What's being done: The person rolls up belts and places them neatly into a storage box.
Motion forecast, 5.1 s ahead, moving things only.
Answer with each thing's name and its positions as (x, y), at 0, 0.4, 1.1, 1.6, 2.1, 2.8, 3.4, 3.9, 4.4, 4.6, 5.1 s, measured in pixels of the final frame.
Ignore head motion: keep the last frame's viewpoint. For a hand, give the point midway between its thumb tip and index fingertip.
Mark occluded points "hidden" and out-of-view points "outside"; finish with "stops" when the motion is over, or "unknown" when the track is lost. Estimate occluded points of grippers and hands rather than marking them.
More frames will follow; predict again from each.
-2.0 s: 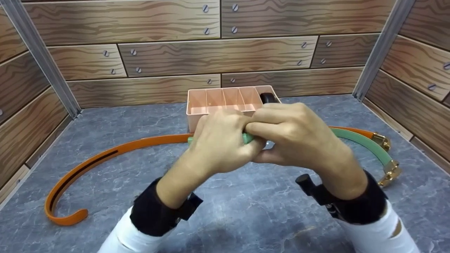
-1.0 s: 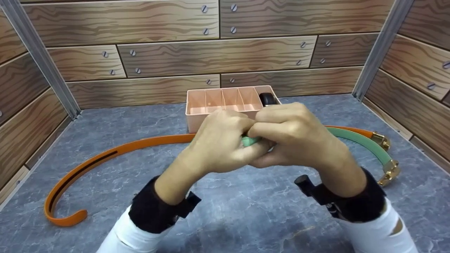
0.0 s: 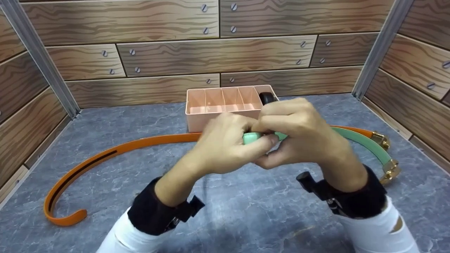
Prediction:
green belt with gold buckle: (252, 138) (253, 141) (251, 142) (257, 135) (253, 141) (261, 144) (256, 142) (254, 139) (248, 131) (248, 138) (247, 134)
left hand: (265, 145) (261, 148) (266, 148) (271, 147) (262, 148) (280, 152) (270, 150) (268, 149) (267, 141) (261, 144) (269, 144)
right hand: (261, 146) (262, 151) (265, 151) (265, 148) (264, 153) (269, 158) (265, 149) (257, 147) (258, 142) (253, 144) (255, 147)

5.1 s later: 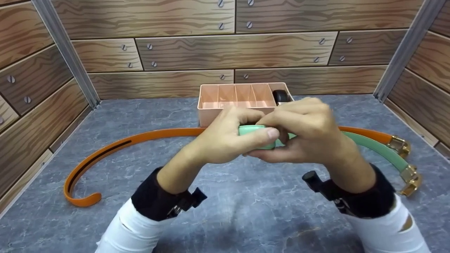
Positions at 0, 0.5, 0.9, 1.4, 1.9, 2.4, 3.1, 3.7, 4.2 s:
green belt with gold buckle: (253, 131) (253, 129) (257, 136) (253, 130) (261, 139) (255, 136) (256, 136) (257, 140) (252, 128)
left hand: (276, 142) (274, 143) (270, 145) (271, 141) (275, 140) (264, 145) (270, 149) (270, 140) (277, 139)
right hand: (260, 144) (262, 144) (262, 144) (261, 144) (263, 146) (266, 146) (264, 153) (262, 147) (262, 143)

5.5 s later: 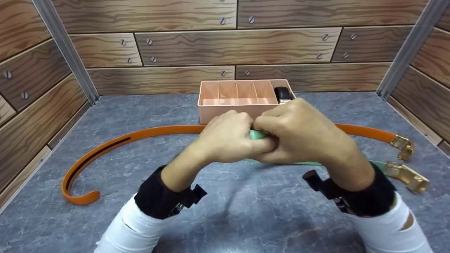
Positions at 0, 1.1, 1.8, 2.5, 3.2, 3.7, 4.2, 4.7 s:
green belt with gold buckle: (258, 134) (259, 133) (262, 138) (269, 119) (263, 115) (266, 123) (264, 124) (260, 114)
left hand: (265, 145) (272, 136) (277, 139) (283, 133) (279, 127) (282, 118) (283, 120) (274, 112)
right hand: (266, 147) (267, 141) (265, 144) (273, 133) (272, 130) (263, 131) (268, 136) (265, 130)

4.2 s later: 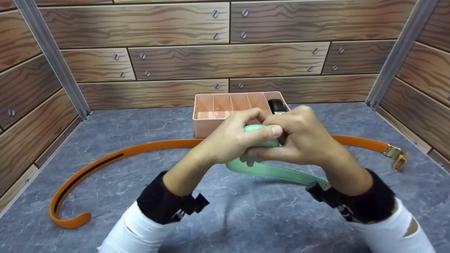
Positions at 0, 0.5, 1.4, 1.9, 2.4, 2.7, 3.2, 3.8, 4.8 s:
green belt with gold buckle: (262, 139) (257, 129) (257, 135) (258, 129) (260, 136) (260, 131) (259, 134) (258, 137) (255, 132)
left hand: (281, 134) (271, 126) (273, 136) (271, 121) (275, 139) (273, 122) (277, 134) (274, 138) (272, 129)
right hand: (266, 151) (263, 145) (266, 150) (267, 134) (268, 151) (265, 140) (266, 150) (267, 153) (262, 148)

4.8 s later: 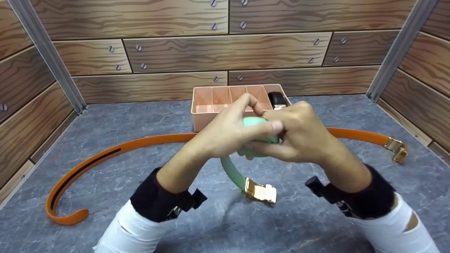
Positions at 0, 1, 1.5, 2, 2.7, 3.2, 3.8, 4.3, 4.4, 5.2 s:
green belt with gold buckle: (256, 126) (278, 97) (274, 101) (286, 129) (276, 122) (276, 109) (272, 106) (274, 112) (277, 120) (253, 111)
left hand: (274, 123) (283, 111) (280, 110) (288, 135) (281, 130) (280, 111) (274, 98) (278, 114) (280, 121) (240, 121)
right hand: (263, 143) (285, 100) (281, 105) (288, 127) (279, 123) (287, 106) (291, 105) (268, 123) (268, 125) (261, 98)

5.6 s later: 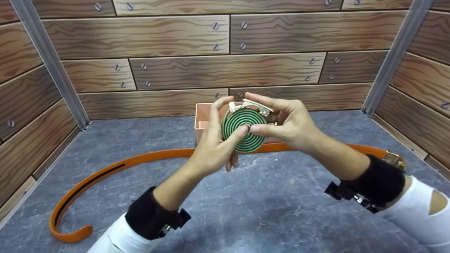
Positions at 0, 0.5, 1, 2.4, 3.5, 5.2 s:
green belt with gold buckle: (244, 129) (238, 137) (240, 148) (256, 111) (254, 115) (261, 120)
left hand: (245, 114) (244, 125) (252, 144) (233, 128) (236, 135) unknown
right hand: (256, 116) (258, 126) (244, 141) (263, 108) (264, 115) (259, 117)

